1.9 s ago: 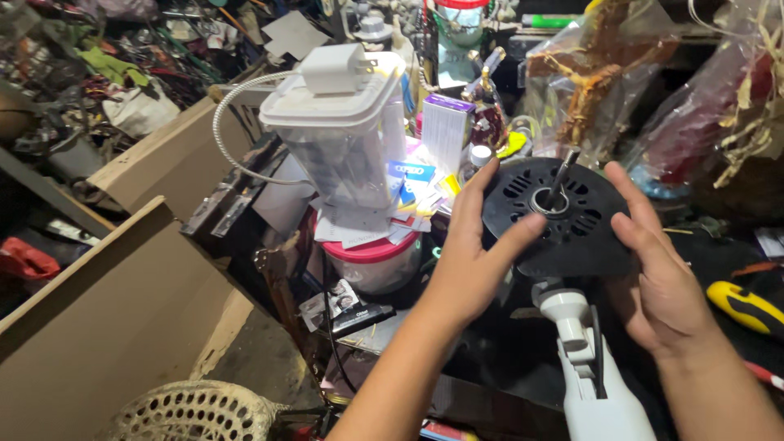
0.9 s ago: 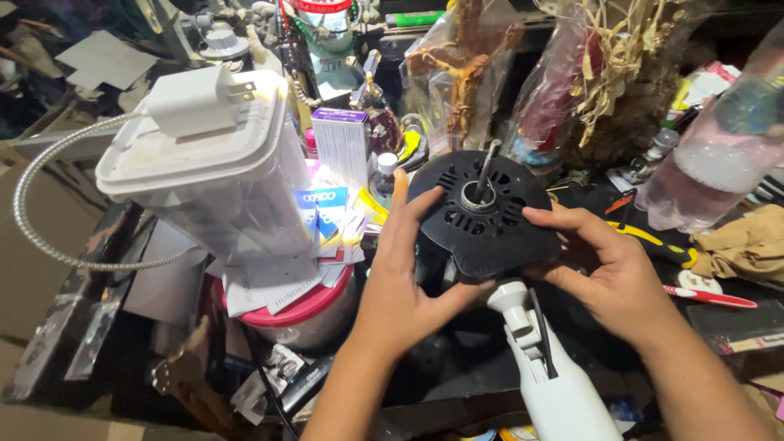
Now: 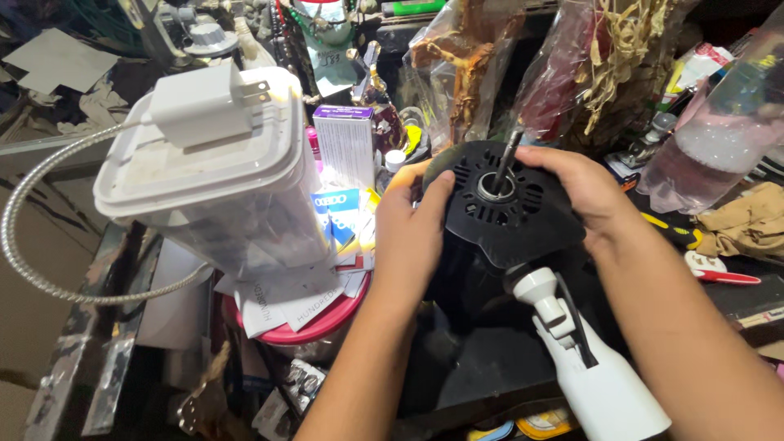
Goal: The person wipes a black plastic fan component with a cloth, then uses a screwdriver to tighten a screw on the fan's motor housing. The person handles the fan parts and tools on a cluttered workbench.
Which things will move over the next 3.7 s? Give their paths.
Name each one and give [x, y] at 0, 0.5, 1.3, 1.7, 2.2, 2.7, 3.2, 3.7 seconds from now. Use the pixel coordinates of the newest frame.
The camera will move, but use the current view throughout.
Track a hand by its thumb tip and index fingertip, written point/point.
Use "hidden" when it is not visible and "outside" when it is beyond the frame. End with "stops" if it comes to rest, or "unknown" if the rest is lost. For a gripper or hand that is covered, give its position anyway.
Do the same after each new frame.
black fan motor housing with white neck: [505, 220] [500, 216] [497, 220] [503, 223] [513, 228] [541, 259] [552, 277] [516, 219]
left hand: [450, 175]/[448, 160] [439, 168]/[450, 159] [440, 167]/[449, 153] [437, 166]/[448, 150] [452, 171]/[460, 167] [503, 213]/[490, 187] [524, 237]/[501, 192] [451, 172]/[450, 162]
right hand: [524, 153]/[505, 161] [512, 146]/[494, 151] [519, 172]/[492, 178] [553, 222]/[517, 200] [567, 232]/[533, 179] [597, 284]/[564, 192] [573, 292]/[587, 200] [559, 216]/[526, 149]

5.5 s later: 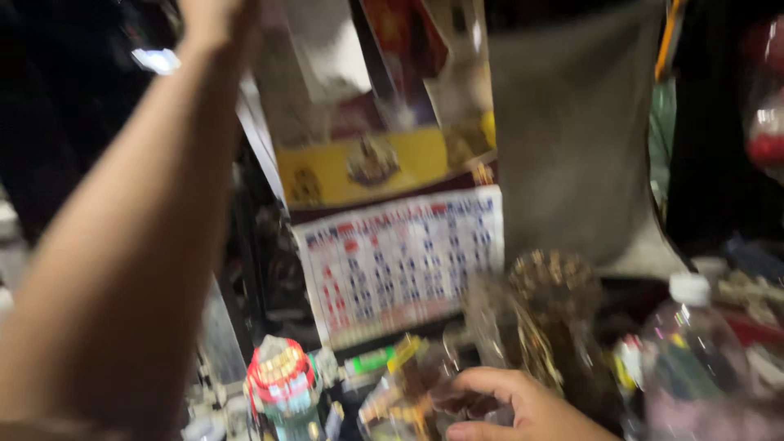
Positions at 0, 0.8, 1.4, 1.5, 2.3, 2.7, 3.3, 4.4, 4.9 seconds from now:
small black lamp with blue clip: hidden outside outside outside outside [381, 244] outside outside outside
right hand: [459, 436]/[438, 399] [377, 226]/[371, 231] [387, 216]/[380, 227] [390, 201]/[381, 212] [385, 233]/[375, 237] [448, 254]/[421, 253] outside outside outside

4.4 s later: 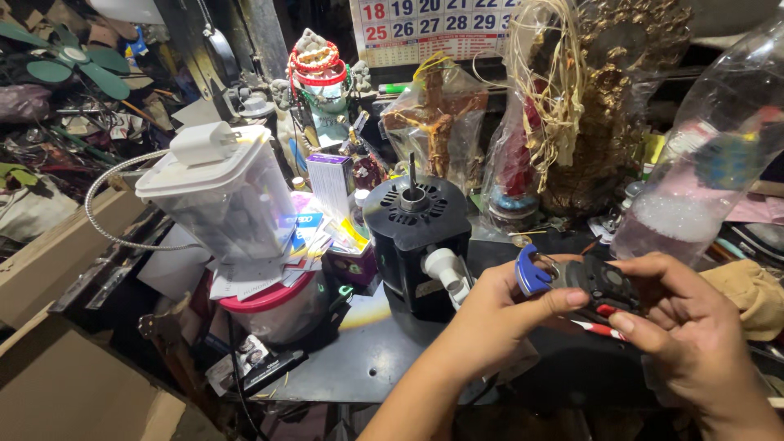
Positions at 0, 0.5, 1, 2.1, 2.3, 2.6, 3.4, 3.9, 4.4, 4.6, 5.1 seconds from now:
small black lamp with blue clip: [578, 282] [585, 276] [593, 277] outside outside outside outside hidden hidden hidden hidden
left hand: [576, 297]/[589, 264] [595, 299]/[593, 259] [606, 299]/[600, 262] outside outside outside unknown
right hand: [616, 316]/[615, 275] [615, 310]/[610, 258] [632, 311]/[619, 259] outside outside outside outside outside outside outside [487, 112]/[467, 118]

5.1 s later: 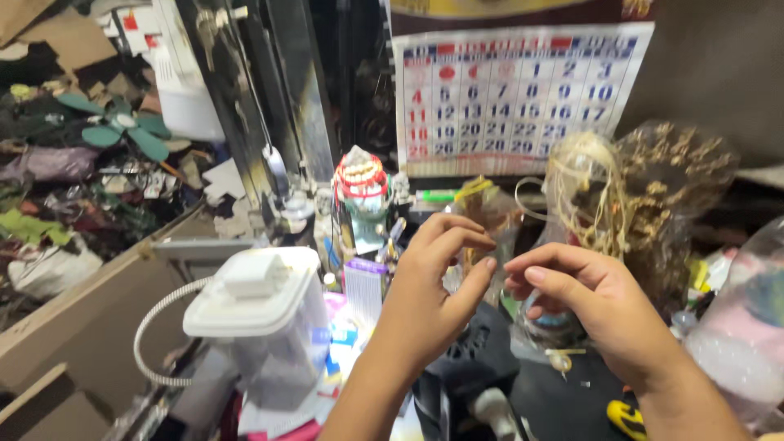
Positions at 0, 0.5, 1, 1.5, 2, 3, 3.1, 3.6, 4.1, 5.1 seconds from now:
black fan motor housing with white neck: [472, 361] [472, 361] [472, 361] [472, 361] [472, 361] [453, 344] [456, 344] [458, 347] [455, 348] [461, 353]
left hand: [489, 268]/[486, 247] [493, 403]/[442, 338] [462, 421]/[412, 362] [445, 398]/[416, 341] [430, 387]/[406, 332] [431, 368]/[392, 301] [431, 370]/[395, 303] [444, 406]/[390, 297] [449, 404]/[399, 295] [452, 418]/[420, 301]
right hand: [534, 278]/[513, 276] [587, 384]/[568, 376] outside [631, 421]/[636, 402] [598, 403]/[596, 390] [505, 290]/[497, 286] [507, 293]/[500, 289] [503, 296]/[497, 292] [503, 297]/[500, 295] [509, 290]/[504, 286]

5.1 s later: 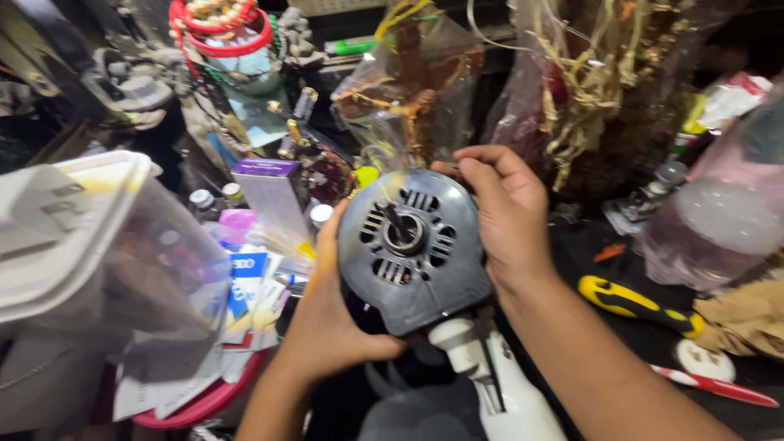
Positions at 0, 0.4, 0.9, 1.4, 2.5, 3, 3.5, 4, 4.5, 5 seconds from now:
black fan motor housing with white neck: [410, 257] [420, 259] [410, 273] [415, 273] [413, 291] [408, 290] [413, 284] [380, 314] [377, 310] [379, 325]
small metal screw: [451, 165] [435, 167] [430, 173] [424, 177] hidden hidden hidden hidden hidden hidden
left hand: [407, 339]/[347, 198] [411, 337]/[355, 198] [413, 354]/[335, 221] [421, 358]/[329, 226] [329, 289]/[322, 239] [308, 278]/[300, 241] [318, 267]/[342, 227] [320, 279]/[346, 233] [318, 294]/[338, 243] [325, 300]/[332, 250]
right hand: [467, 162]/[460, 157] [450, 175]/[447, 157] [448, 170]/[432, 162] [441, 178]/[428, 167] [437, 204]/[425, 194] [442, 200]/[436, 191] [433, 190]/[426, 178] [374, 311]/[367, 288] [383, 337]/[379, 325] [385, 347]/[379, 335]

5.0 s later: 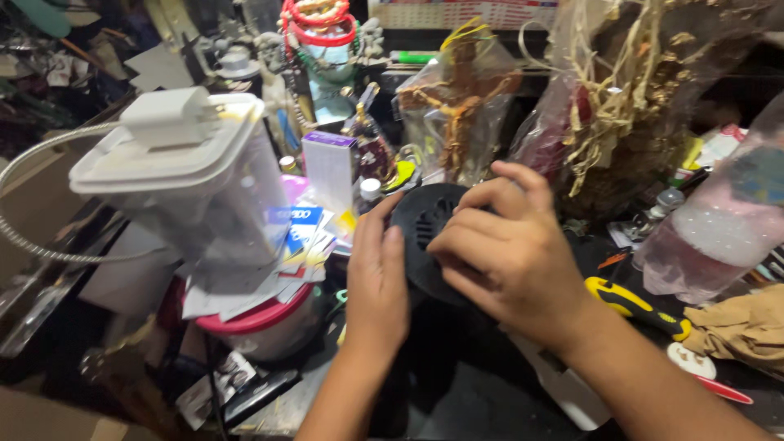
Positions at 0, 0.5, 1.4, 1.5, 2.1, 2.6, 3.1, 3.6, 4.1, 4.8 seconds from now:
black fan motor housing with white neck: [435, 251] [456, 267] [439, 260] [437, 264] [452, 267] [460, 260] stops
yellow and black screwdriver: [637, 309] [637, 309] [637, 309] [637, 309] [637, 309] [637, 309] [630, 303] [649, 229] [749, 52] [578, 22]
left hand: [392, 229]/[397, 198] [401, 239]/[396, 201] [403, 241]/[399, 204] [405, 242]/[398, 204] [437, 258]/[434, 244] [431, 249]/[430, 234] [428, 245]/[428, 231] [427, 245]/[425, 232] stops
right hand: [439, 266]/[439, 251] [461, 241]/[464, 215] [443, 271]/[439, 257] [446, 278]/[440, 261] [461, 303]/[450, 248] [639, 268]/[637, 237] [643, 328]/[636, 253] [649, 263]/[667, 210] outside/[752, 15] outside

